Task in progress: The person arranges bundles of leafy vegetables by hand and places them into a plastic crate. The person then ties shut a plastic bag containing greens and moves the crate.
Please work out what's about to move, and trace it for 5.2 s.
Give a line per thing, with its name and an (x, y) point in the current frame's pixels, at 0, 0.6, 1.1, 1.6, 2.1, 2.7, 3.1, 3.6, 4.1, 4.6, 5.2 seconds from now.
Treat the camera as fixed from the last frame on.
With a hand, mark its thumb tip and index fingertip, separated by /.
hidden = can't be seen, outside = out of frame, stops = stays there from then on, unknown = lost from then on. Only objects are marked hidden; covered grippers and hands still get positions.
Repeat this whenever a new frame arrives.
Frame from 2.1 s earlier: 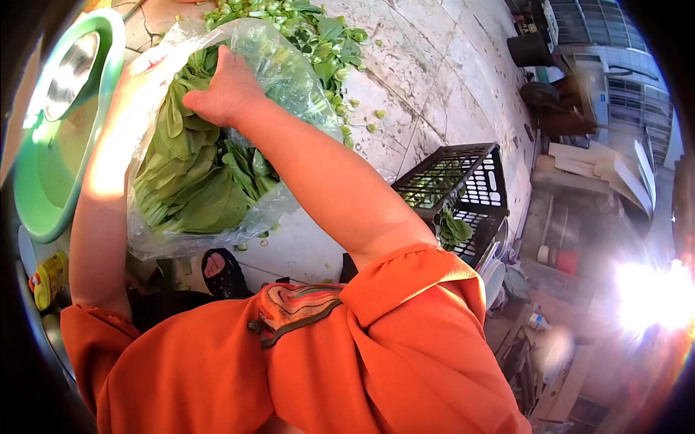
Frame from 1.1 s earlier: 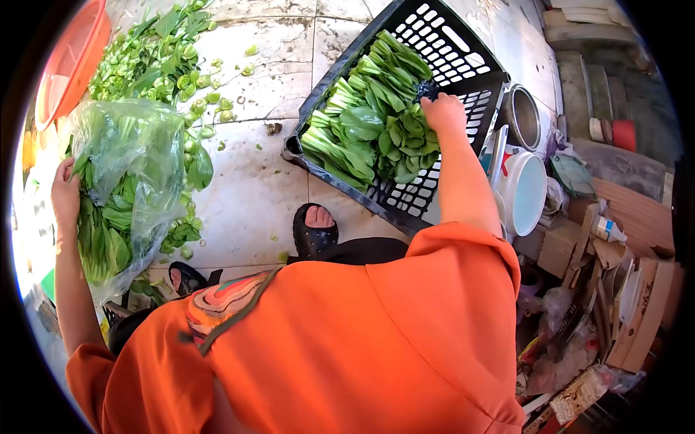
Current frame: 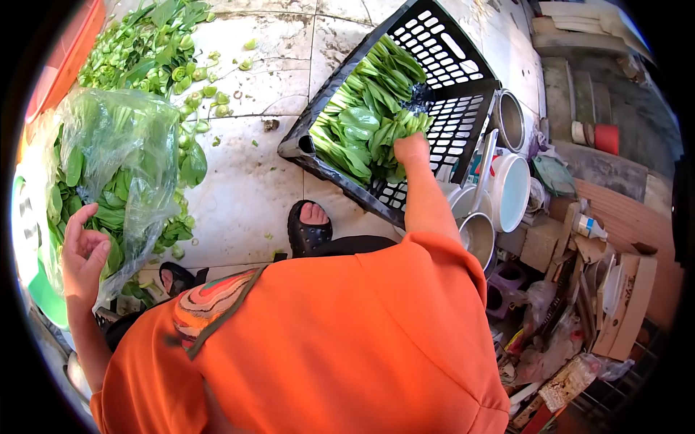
bunch of bok choy: (400, 139) (399, 140) (417, 112) (294, 99) (273, 155) (251, 141) (241, 148) (216, 154) (223, 161) (230, 164) (210, 132)
small bunch of bok choy: hidden hidden hidden hidden hidden hidden (393, 147) (393, 147) (392, 146) (394, 146) (208, 97)
left hand: (102, 245)/(92, 207) (109, 251)/(102, 213) (205, 202)/(205, 121) (301, 104)/(300, 58) (258, 156)/(272, 116) (228, 135)/(221, 104) (252, 150)/(235, 111) (206, 128)/(216, 97) (220, 141)/(226, 109) (228, 147)/(236, 119) (184, 140)/(186, 72)
right hand: (396, 139)/(414, 139) (385, 148)/(421, 134) (407, 118)/(445, 95) (324, 156)/(345, 58) (279, 130)/(292, 105) (257, 166)/(251, 138) (241, 168)/(257, 135) (408, 114)/(418, 121) (387, 124)/(407, 138) (398, 138)/(398, 140) (260, 130)/(273, 52)

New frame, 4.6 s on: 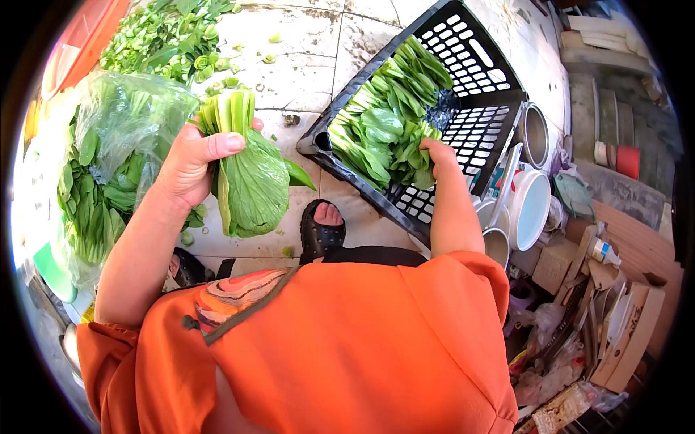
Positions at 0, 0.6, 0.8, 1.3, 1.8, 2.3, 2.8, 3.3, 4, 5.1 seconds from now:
clear plastic bag of greens: (114, 163) (114, 163) (114, 163) (114, 163) (114, 163) (114, 163) (114, 163) (117, 179) (108, 170) (140, 174)
bunch of bok choy: (243, 157) (167, 142) (104, 176) (73, 264) (99, 207) (93, 216) (104, 210) (101, 216) (114, 195) (121, 200)
small bunch of bok choy: (415, 152) (243, 80) (116, 143) (93, 207) (114, 174) (113, 180) (131, 167) stops
left hand: (238, 140)/(251, 112) (185, 132)/(195, 61) (124, 204)/(109, 110) (88, 275)/(57, 242) (112, 215)/(116, 193) (108, 235)/(108, 209) (120, 231)/(118, 202) (121, 233)/(115, 209) (124, 211)/(126, 183) (123, 213)/(123, 182)
right hand: (420, 144)/(420, 146) (271, 125)/(289, 44) (165, 173)/(163, 102) (97, 226)/(77, 212) (125, 192)/(106, 186) (114, 204)/(100, 195) (116, 163)/(107, 156) (73, 177)/(80, 173) (35, 202)/(31, 160) (156, 283)/(155, 283)

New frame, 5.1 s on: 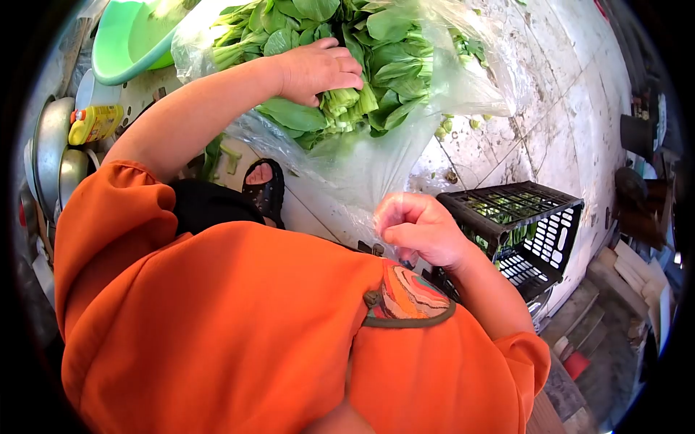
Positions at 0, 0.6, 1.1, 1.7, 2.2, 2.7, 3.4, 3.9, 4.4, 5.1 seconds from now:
clear plastic bag of greens: (342, 87) (330, 56) (322, 61) stops
bunch of bok choy: (331, 92) (319, 82) (319, 82) hidden hidden hidden hidden hidden hidden hidden
left hand: (312, 99)/(357, 86) (331, 56)/(370, 18) (324, 61)/(345, 26) (314, 9)/outside (352, 108)/(372, 45) (227, 123)/(230, 85) (241, 144)/(237, 112) (242, 142)/(244, 110) (243, 147)/(247, 116) (252, 155)/(258, 122)
right hand: (385, 233)/(379, 231) (398, 153)/(393, 141) (439, 184)/(433, 149) (508, 260)/(506, 259) (499, 221)/(504, 212) (529, 215)/(544, 211) (529, 212)/(538, 211) (515, 216)/(527, 209) (517, 213)/(533, 204) (515, 212)/(534, 202)

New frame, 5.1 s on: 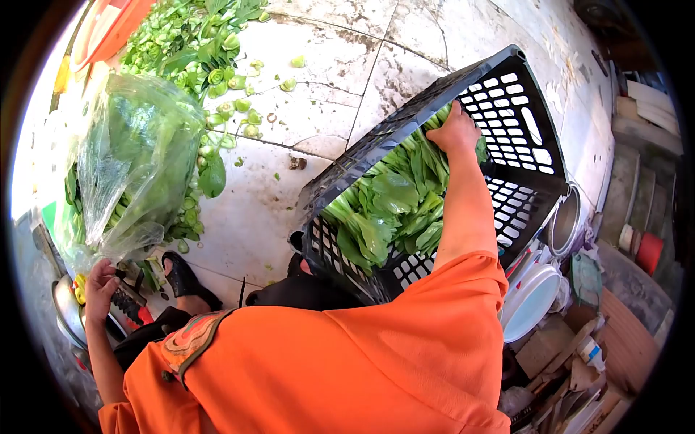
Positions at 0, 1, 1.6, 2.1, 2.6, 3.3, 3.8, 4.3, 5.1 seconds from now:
clear plastic bag of greens: (136, 168) (136, 168) (136, 168) (115, 176) (121, 180) (117, 173) (131, 165) stops
bunch of bok choy: (447, 136) (522, 165) (526, 188) (37, 210) (46, 232) (80, 183) (80, 177) (81, 194) hidden
left hand: (114, 281)/(108, 260) (63, 240)/(57, 220) (64, 212)/(50, 194) (33, 177)/(36, 166) (49, 205)/(52, 207) (45, 208)/(47, 202) (58, 211)/(60, 205) (68, 212)/(63, 199) (111, 282)/(104, 251)
right hand: (431, 136)/(457, 103) (531, 156)/(556, 163) (547, 191)/(546, 161) unknown

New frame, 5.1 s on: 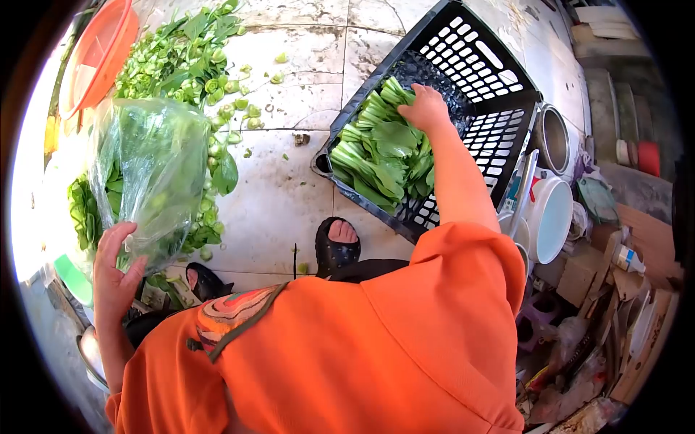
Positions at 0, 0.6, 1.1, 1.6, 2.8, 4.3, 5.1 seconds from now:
clear plastic bag of greens: (147, 179) (147, 179) (147, 179) (147, 179) (147, 179) (147, 179) (140, 194)
bunch of bok choy: (393, 106) (407, 104) (392, 113) (389, 120) (387, 120) (469, 83) (81, 163)
left hand: (136, 264)/(129, 228) (152, 255)/(149, 224) (156, 250)/(155, 217) (161, 247)/(160, 214) (161, 247)/(160, 215) (106, 274)/(96, 248) (120, 297)/(120, 294)
right hand: (403, 107)/(415, 86) (407, 107)/(416, 98) (386, 121)/(391, 92) (385, 133)/(391, 90) (390, 130)/(392, 96) (472, 74)/(493, 77) (87, 205)/(55, 163)

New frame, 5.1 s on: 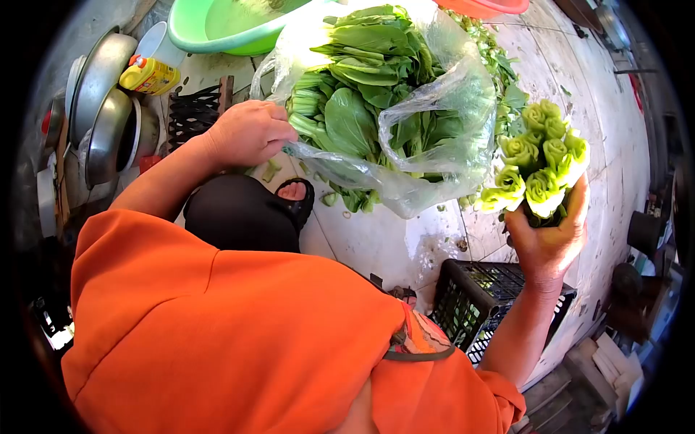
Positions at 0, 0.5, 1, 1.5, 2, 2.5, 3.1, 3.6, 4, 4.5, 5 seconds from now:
clear plastic bag of greens: (380, 109) (381, 96) (381, 96) (381, 96) (386, 98) (392, 103) (415, 99) (410, 101) (399, 101) (409, 101) (395, 114)
bunch of bok choy: (538, 168) (356, 90) (366, 101) (367, 111) stops
left hand: (280, 142)/(285, 141) (276, 139)/(292, 124) (320, 118)/(346, 76) (315, 121)/(347, 82) (311, 121)/(334, 80) (350, 154)/(398, 98) (381, 130)/(414, 110) (373, 151)/(423, 113) (403, 49)/(394, 7) (403, 82)/(399, 49) (390, 67)/(393, 42)
right hand: (518, 201)/(566, 157) (340, 105)/(333, 77) (340, 107)/(337, 85) (403, 170)/(423, 131) (484, 176)/(484, 176) (526, 177)/(522, 164) (593, 197)/(593, 164) (588, 199)/(590, 163) (585, 191)/(583, 156) (597, 184)/(601, 159) (558, 271)/(582, 238)

